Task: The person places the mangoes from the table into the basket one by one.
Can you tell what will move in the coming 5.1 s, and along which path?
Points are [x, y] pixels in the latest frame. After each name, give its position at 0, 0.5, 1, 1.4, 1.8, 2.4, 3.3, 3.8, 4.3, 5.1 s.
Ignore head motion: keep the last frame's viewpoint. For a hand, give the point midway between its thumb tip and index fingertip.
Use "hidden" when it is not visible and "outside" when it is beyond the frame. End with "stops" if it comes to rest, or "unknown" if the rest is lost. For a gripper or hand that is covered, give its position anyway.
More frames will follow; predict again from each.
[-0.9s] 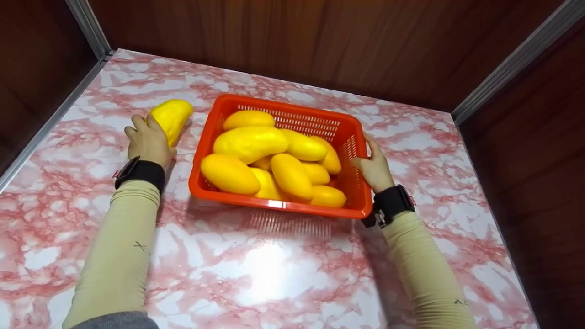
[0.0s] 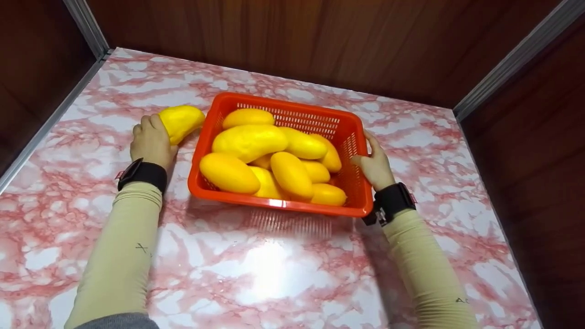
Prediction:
large yellow mango: [177, 123] [173, 117] [180, 95] [196, 89] [219, 88] [259, 95] [292, 106] [294, 111] [301, 115] [310, 117]
left hand: [171, 129] [168, 121] [176, 99] [191, 95] [212, 93] [249, 97] [285, 102] [289, 106] [295, 110] [306, 111]

